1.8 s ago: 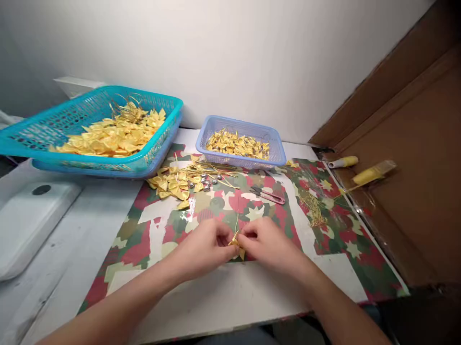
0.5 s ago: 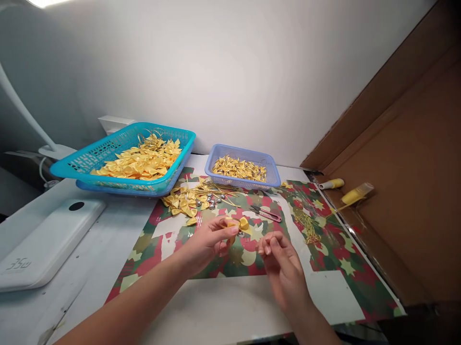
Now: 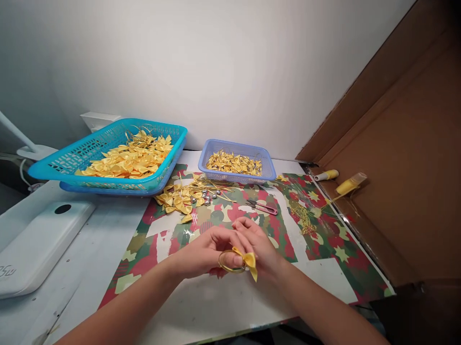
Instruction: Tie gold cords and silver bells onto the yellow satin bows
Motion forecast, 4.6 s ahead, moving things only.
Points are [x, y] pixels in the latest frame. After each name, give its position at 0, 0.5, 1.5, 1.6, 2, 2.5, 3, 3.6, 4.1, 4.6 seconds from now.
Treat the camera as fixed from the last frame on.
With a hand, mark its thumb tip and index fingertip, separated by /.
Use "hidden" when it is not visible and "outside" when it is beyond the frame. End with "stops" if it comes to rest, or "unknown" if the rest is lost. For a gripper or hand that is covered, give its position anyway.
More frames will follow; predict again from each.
yellow satin bow with gold cord and silver bell: [246, 261] [240, 226] [232, 219] [232, 219] [232, 219] [233, 220] [235, 222] stops
left hand: [246, 259]/[241, 265] [240, 226]/[229, 232] [233, 218]/[224, 232] [234, 219]/[223, 233] [233, 219]/[224, 231] [234, 221]/[228, 232] [235, 224]/[233, 234] [234, 227]/[234, 236] [238, 226]/[232, 236] [239, 223]/[229, 234]
right hand: [236, 222]/[237, 228] [249, 209]/[247, 212] [246, 227]/[236, 228] [246, 227]/[237, 228] [247, 227]/[238, 228] [247, 228]/[240, 230] [246, 231]/[241, 233] [246, 235]/[242, 238] [249, 233]/[245, 237] [250, 231]/[246, 236]

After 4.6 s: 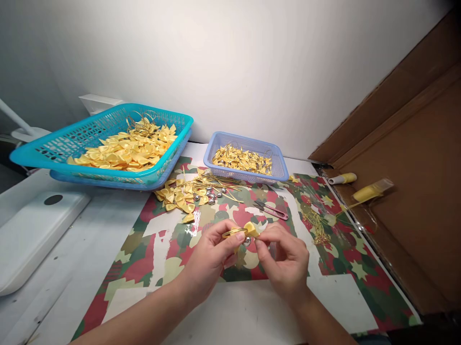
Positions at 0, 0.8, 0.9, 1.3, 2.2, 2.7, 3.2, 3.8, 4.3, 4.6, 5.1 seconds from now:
yellow satin bow with gold cord and silver bell: [246, 231] [247, 236] [247, 236] [245, 234] [243, 233] [243, 234] [241, 233] [240, 231] [241, 229] [244, 231] [238, 226]
left hand: [249, 232]/[236, 243] [247, 241]/[246, 250] [247, 240]/[245, 248] [247, 236]/[236, 246] [246, 235]/[234, 244] [245, 236]/[231, 244] [243, 236]/[226, 241] [243, 231]/[227, 242] [243, 229]/[240, 237] [245, 233]/[245, 239] [243, 226]/[238, 234]
right hand: [260, 241]/[256, 247] [259, 245]/[255, 250] [259, 245]/[255, 249] [261, 240]/[256, 245] [260, 240]/[254, 242] [260, 237]/[253, 241] [253, 236]/[249, 243] [247, 233]/[244, 239] [251, 234]/[245, 231] [253, 230]/[246, 236] [275, 228]/[269, 232]

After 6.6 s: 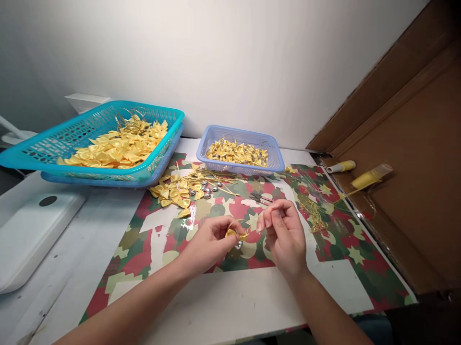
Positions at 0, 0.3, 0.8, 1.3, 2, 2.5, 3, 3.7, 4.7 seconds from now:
yellow satin bow with gold cord and silver bell: [238, 236] [238, 233] [238, 225] [235, 223] [235, 223] [235, 223] [236, 223] [236, 222] [237, 220]
left hand: [243, 236]/[242, 237] [244, 234]/[237, 237] [247, 234]/[239, 226] [236, 222]/[231, 223] [239, 229]/[237, 219] [237, 221]/[232, 222] [236, 221]/[228, 222] [235, 218]/[228, 222] [230, 219]/[231, 227]
right hand: [275, 208]/[271, 212] [276, 214]/[274, 220] [254, 226]/[250, 222] [245, 229]/[242, 232] [246, 230]/[244, 238] [245, 231]/[243, 238] [245, 231]/[242, 238] [243, 228]/[243, 236] [243, 225]/[242, 232]

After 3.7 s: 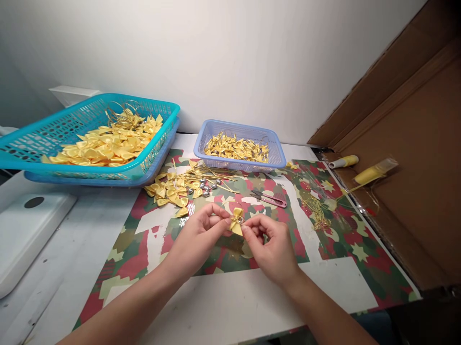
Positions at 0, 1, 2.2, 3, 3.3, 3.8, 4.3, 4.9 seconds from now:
left hand: [235, 218]/[228, 221] [231, 219]/[232, 227] [229, 220]/[228, 228] [230, 223]/[231, 226] [230, 222]/[230, 226] [229, 219]/[228, 227] [232, 217]/[229, 227] [231, 225]/[231, 234]

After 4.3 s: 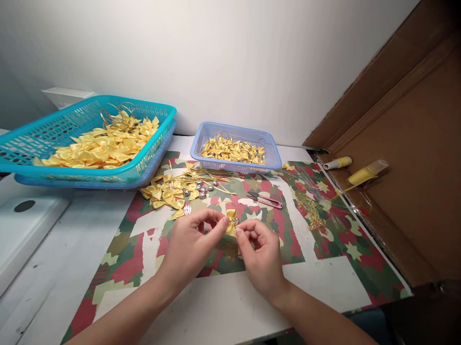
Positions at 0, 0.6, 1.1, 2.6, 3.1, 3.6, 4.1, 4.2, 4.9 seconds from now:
left hand: [229, 218]/[226, 229] [228, 226]/[227, 235] [227, 226]/[226, 228] [230, 216]/[226, 226] [232, 218]/[229, 227] [232, 218]/[228, 227] [234, 224]/[228, 232] stops
right hand: [237, 229]/[236, 237] [238, 231]/[236, 239] [238, 230]/[236, 239] [240, 226]/[238, 229] [243, 224]/[238, 229] [250, 229]/[251, 219] [236, 225]/[235, 241] [238, 225]/[236, 240] [247, 229]/[248, 229]

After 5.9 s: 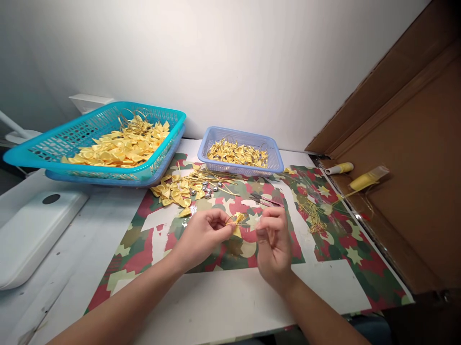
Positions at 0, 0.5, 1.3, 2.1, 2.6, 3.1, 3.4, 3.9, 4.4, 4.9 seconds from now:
yellow satin bow with gold cord and silver bell: [237, 224] [237, 231] [233, 238] [230, 223] [235, 227] [238, 231] [238, 235] [244, 228] [229, 225] [231, 224]
left hand: [238, 228]/[231, 234] [236, 232]/[232, 235] [234, 234]/[230, 239] [231, 220]/[229, 219] [229, 218]/[214, 224] [232, 248]/[230, 239] [236, 209]/[230, 221] [247, 224]/[243, 221] [234, 206]/[230, 214] [240, 221]/[239, 209]
right hand: [261, 226]/[254, 231] [270, 219]/[265, 223] [244, 223]/[244, 229] [243, 212]/[242, 215] [242, 224]/[240, 225] [246, 216]/[244, 218] [237, 234]/[235, 238] [242, 213]/[241, 213] [240, 216]/[238, 219] [239, 219]/[235, 225]

